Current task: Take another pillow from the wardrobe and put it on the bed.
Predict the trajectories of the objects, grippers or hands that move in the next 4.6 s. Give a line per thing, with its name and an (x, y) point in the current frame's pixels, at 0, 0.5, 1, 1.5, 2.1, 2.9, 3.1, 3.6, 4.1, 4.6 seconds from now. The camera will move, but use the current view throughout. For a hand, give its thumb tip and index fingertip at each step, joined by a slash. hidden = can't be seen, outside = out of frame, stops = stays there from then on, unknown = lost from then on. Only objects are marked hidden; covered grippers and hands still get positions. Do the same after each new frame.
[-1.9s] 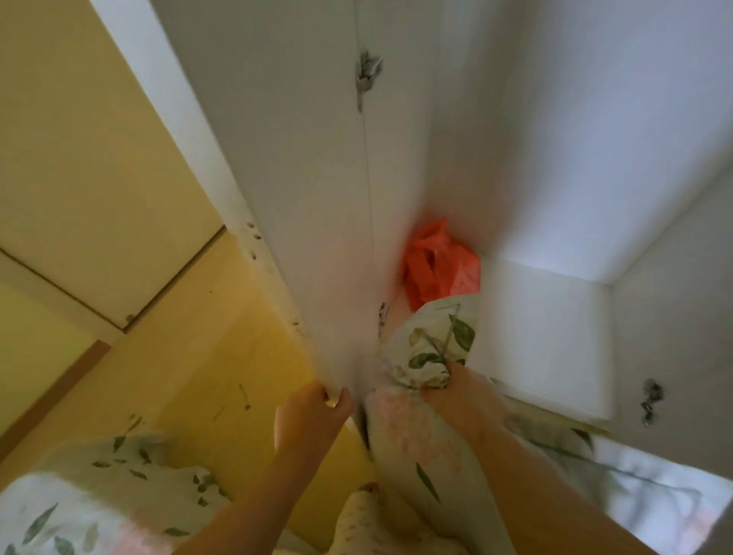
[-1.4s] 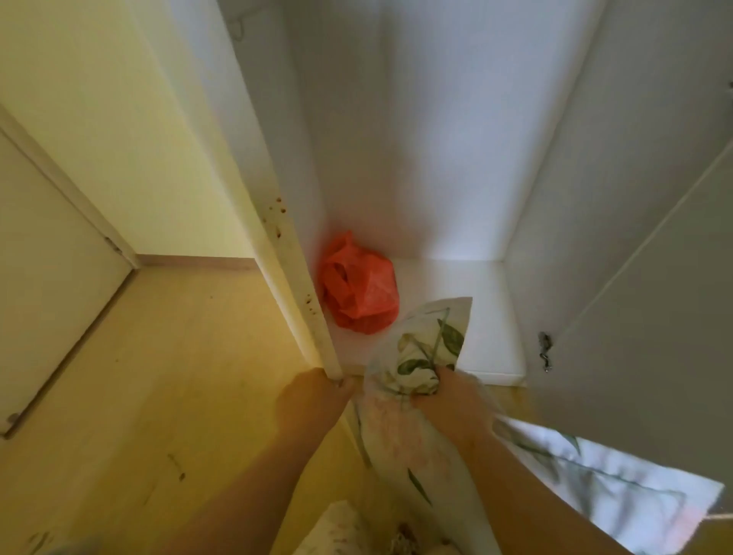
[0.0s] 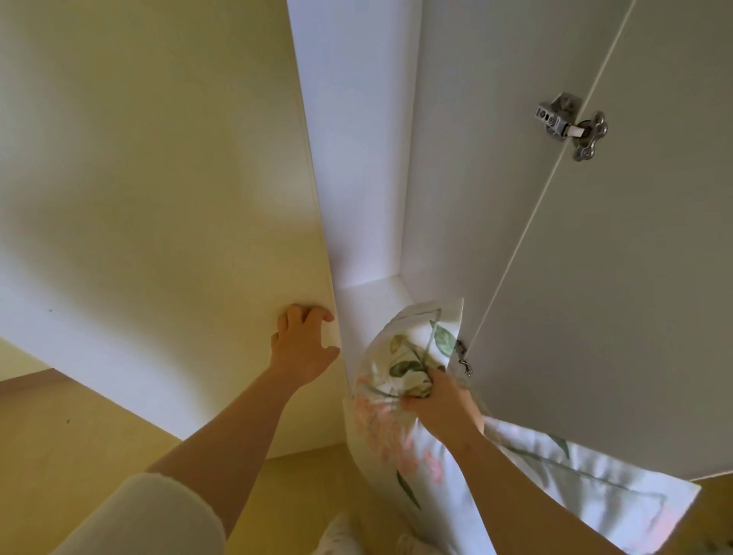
floral pillow: (464, 441) (457, 436) (488, 491) outside outside outside (472, 549) (356, 459) (341, 415) (314, 349)
white wardrobe door: (172, 217) (181, 219) (298, 353) stops
white wardrobe door: (630, 275) (630, 275) (630, 275) (630, 275) (720, 292) (632, 269) (562, 230) (493, 178) (485, 139) (467, 119)
left hand: (336, 343)/(326, 314) (328, 329)/(321, 294) (423, 430)/(460, 362) (546, 494)/(526, 479) (605, 535)/(567, 486) (496, 518)/(466, 484) (453, 494)/(420, 474) (327, 393)/(305, 418) (294, 328)/(278, 332) (273, 283)/(261, 298)
right hand: (406, 391)/(412, 380) (400, 387)/(412, 377) (434, 420)/(454, 406) (562, 490)/(581, 490) outside (582, 427)/(617, 447) (490, 401)/(525, 412) (356, 308)/(385, 234) (326, 268)/(356, 189) (328, 240)/(326, 171)

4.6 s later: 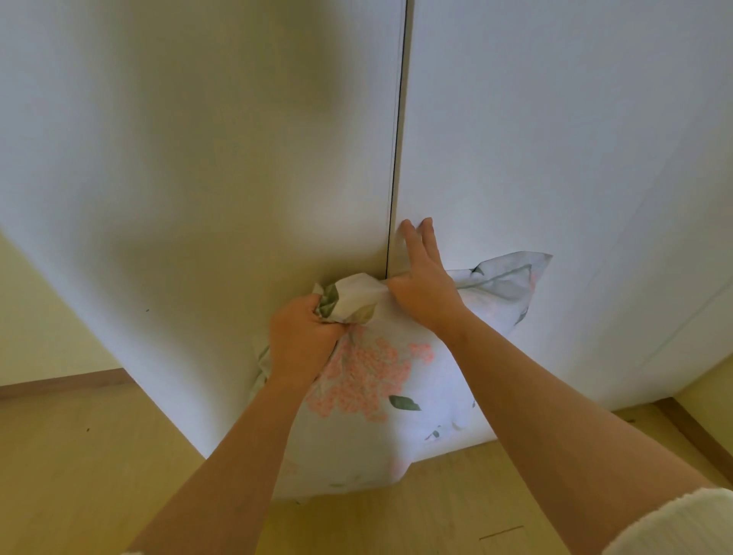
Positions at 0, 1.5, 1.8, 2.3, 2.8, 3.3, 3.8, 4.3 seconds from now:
floral pillow: (378, 378) (380, 485) outside outside outside outside hidden hidden
white wardrobe door: (533, 183) (484, 299) (484, 299) hidden hidden hidden hidden hidden
left hand: (348, 311)/(332, 324) (330, 492)/(282, 429) outside/(253, 510) outside outside outside unknown
right hand: (400, 277)/(403, 217) (351, 477)/(359, 461) outside/(268, 544) outside outside outside unknown

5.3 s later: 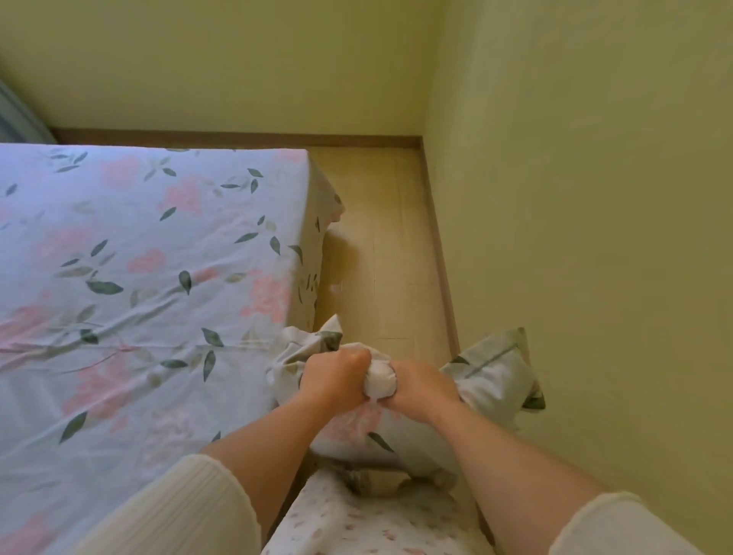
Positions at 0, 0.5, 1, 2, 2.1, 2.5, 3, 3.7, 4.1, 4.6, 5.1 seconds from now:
floral pillow: (407, 412) (385, 273) (378, 163) (355, 67) (356, 58) (325, 38) (248, 15) (181, 7) (137, 17) (50, 17) outside
left hand: (326, 429)/(304, 428) (314, 285)/(305, 276) (355, 152)/(352, 148) (340, 61)/(336, 60) (340, 53)/(336, 53) (308, 37)/(301, 38) (229, 17)/(224, 19) (163, 8)/(156, 12) (115, 19)/(109, 24) (27, 18)/(22, 23) outside
right hand: (366, 392)/(374, 378) (359, 256)/(364, 255) (361, 154)/(365, 154) (346, 57)/(347, 58) (345, 49)/(346, 50) (313, 32)/(313, 34) (236, 8)/(236, 11) (168, 1)/(165, 8) (120, 11)/(116, 18) (31, 12)/(29, 20) outside

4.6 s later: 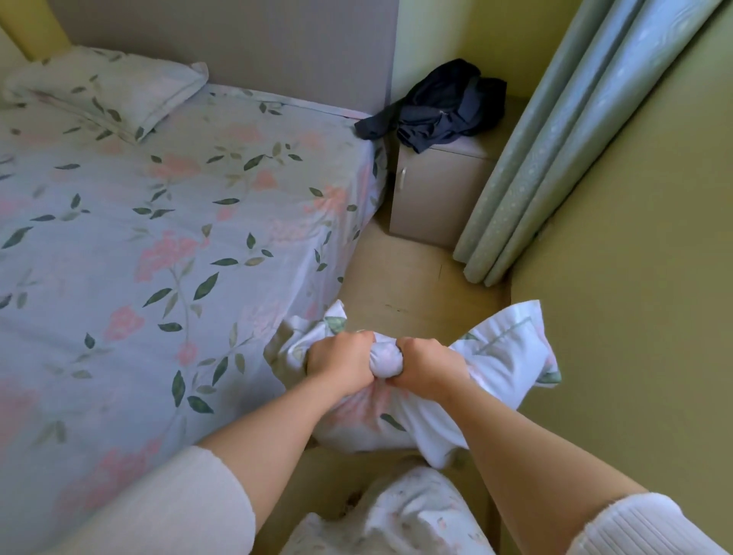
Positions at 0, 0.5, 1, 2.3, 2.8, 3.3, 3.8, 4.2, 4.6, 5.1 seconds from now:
floral pillow: (407, 395) (432, 231) (404, 106) (323, 107) (316, 127) (314, 139) (317, 139) (311, 130) (283, 79) (278, 115)
left hand: (369, 357)/(368, 345) (399, 207)/(396, 201) (378, 90)/(372, 79) (291, 101)/(286, 94) (298, 131)/(278, 118) (301, 145)/(275, 148) (298, 145)/(274, 150) (280, 127)/(281, 134) (244, 69)/(248, 75) (260, 114)/(238, 126)
right hand: (384, 365)/(391, 351) (412, 207)/(414, 202) (388, 87)/(393, 78) (304, 97)/(302, 87) (306, 118)/(298, 109) (314, 135)/(310, 135) (321, 135)/(331, 124) (317, 119)/(318, 120) (287, 58)/(283, 60) (289, 96)/(290, 90)

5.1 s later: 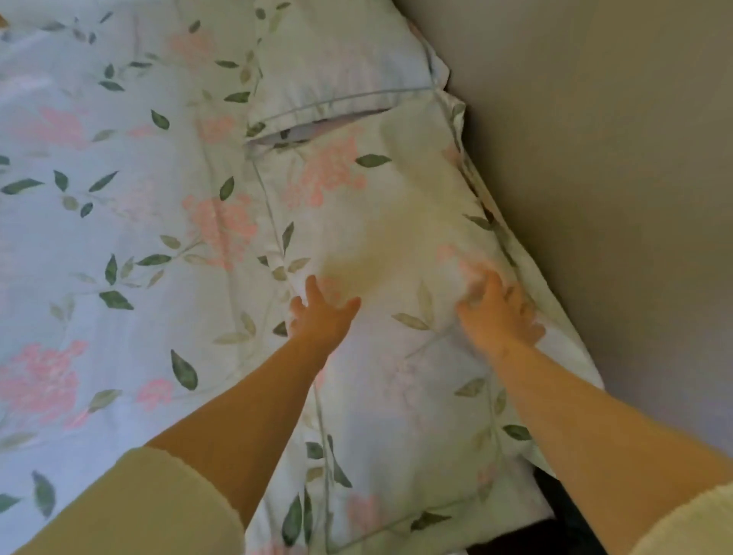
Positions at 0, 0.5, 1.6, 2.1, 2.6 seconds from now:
floral pillow: (395, 315) (399, 288) (390, 239) (397, 269) (397, 277)
left hand: (355, 294)/(306, 274) (358, 284)/(341, 284) (323, 209)/(306, 207) (327, 328)/(307, 348) (353, 437)/(357, 424)
right hand: (464, 294)/(491, 271) (493, 309)/(500, 309) (459, 211)/(466, 192) (504, 332)/(557, 344) (513, 379)/(511, 378)

